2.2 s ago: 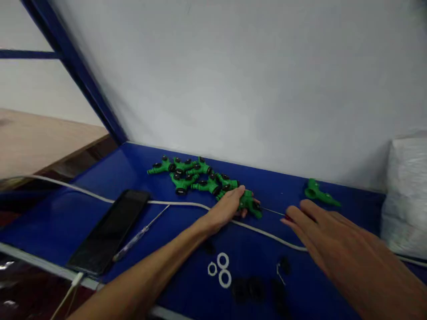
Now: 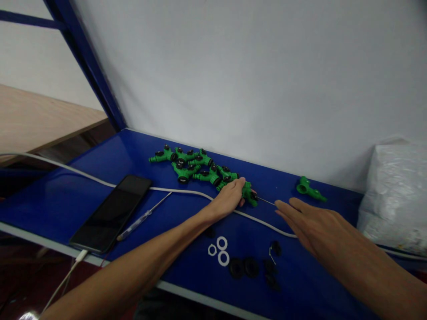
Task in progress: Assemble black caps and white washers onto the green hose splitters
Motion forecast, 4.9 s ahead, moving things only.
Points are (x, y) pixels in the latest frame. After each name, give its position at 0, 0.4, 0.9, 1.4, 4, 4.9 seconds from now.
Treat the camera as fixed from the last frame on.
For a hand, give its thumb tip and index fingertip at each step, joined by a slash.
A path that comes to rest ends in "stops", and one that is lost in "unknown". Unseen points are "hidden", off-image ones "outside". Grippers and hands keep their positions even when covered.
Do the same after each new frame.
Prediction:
screwdriver with red and blue handle: (276, 205) (282, 207) (281, 206) (272, 202) (279, 212) (290, 248)
right hand: (302, 213)/(275, 207) (283, 200)/(279, 214) (309, 218)/(278, 211) (301, 215)/(274, 204) (289, 213)/(282, 215) (284, 255)/(275, 239)

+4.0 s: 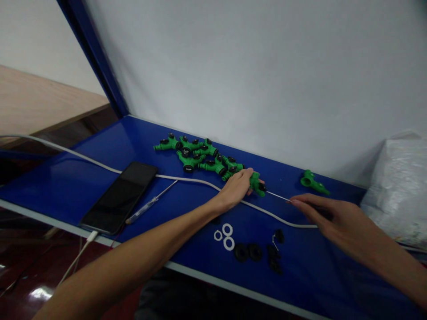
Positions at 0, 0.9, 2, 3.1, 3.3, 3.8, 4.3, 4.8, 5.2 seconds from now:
green hose splitter: (254, 183) (259, 186) (261, 190) (258, 192) (257, 191) (258, 191) (269, 194) (265, 191) (267, 190)
screwdriver with red and blue handle: (290, 201) (298, 235) stops
small black valve cap: (279, 236) (283, 237) (287, 225) hidden hidden hidden hidden (258, 188) hidden
left hand: (252, 167)/(263, 179) (259, 170)/(272, 180) (260, 176)/(274, 184) (263, 178)/(274, 189) (262, 178)/(273, 188) (265, 181)/(274, 187) (272, 194)/(274, 186) (265, 184)/(269, 181) (268, 186)/(271, 181)
right hand: (297, 203)/(288, 205) (288, 243)/(279, 228) (288, 231)/(281, 219) (270, 205)/(255, 201) (270, 204)/(256, 198) (259, 195)/(258, 199) (295, 234)/(290, 220) (287, 248)/(278, 248) (287, 248)/(282, 253)

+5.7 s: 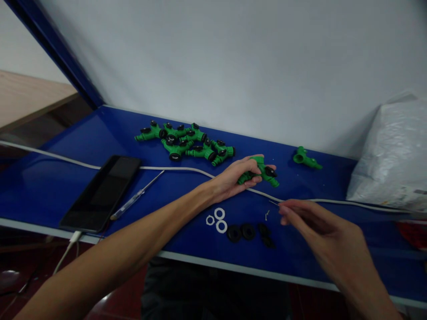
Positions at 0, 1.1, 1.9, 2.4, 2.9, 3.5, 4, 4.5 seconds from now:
screwdriver with red and blue handle: (276, 203) (276, 203) (276, 203) (276, 203) (276, 203) (276, 203) (276, 203) (314, 217)
left hand: (261, 173)/(267, 158) (259, 165)/(271, 167) (259, 166)/(270, 168) (258, 169)/(268, 170) (259, 167)/(266, 171) (260, 162)/(265, 168) (261, 170)/(260, 165) (261, 171)/(259, 166)
right hand: (284, 209)/(281, 208) (259, 182)/(261, 181) (255, 179)/(263, 177) (252, 180)/(260, 176) (252, 180)/(258, 179) (252, 177)/(262, 171) (301, 220)/(302, 205) (313, 223)/(311, 221)

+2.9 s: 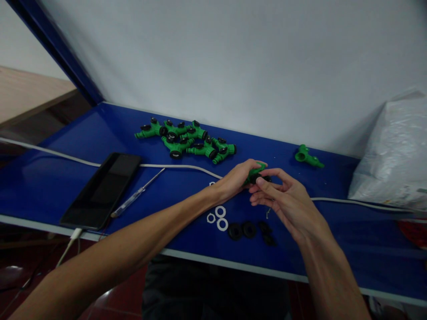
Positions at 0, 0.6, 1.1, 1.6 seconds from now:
screwdriver with red and blue handle: (287, 209) (287, 209) (287, 209) (315, 216)
right hand: (254, 178)/(259, 177) (253, 175)/(263, 168) (302, 218)/(303, 204) (314, 221)/(312, 219)

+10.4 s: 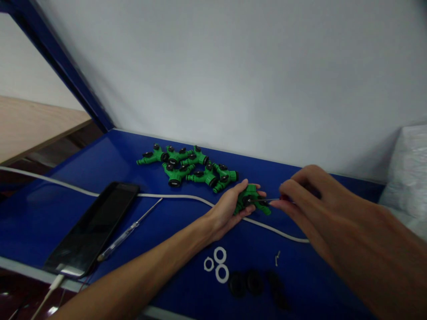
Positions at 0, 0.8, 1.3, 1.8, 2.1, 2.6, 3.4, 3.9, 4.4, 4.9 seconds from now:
screwdriver with red and blue handle: (278, 200) (273, 201) (270, 201) (275, 200) (271, 202) (269, 201) (266, 201) (270, 203) (271, 203) (268, 201)
right hand: (296, 211)/(270, 205) (285, 209)/(266, 204) (292, 224)/(263, 205) (293, 208)/(271, 208) (289, 206)/(264, 201) (286, 201)/(269, 206) (291, 212)/(265, 210) (292, 209)/(264, 202) (295, 216)/(266, 206) (307, 219)/(268, 206)

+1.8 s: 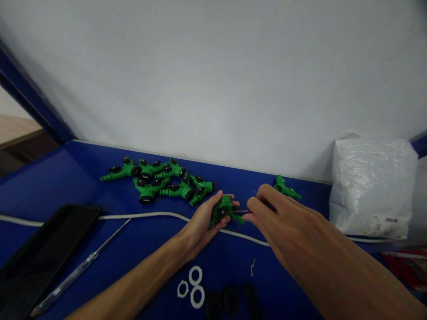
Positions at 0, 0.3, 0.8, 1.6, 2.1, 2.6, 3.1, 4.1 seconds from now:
right hand: (261, 217)/(244, 219) (258, 215)/(237, 213) (255, 211)/(241, 217) (260, 222)/(238, 221) (260, 219)/(236, 214) (263, 225)/(238, 218) (273, 227)/(240, 218) (268, 235)/(242, 222)

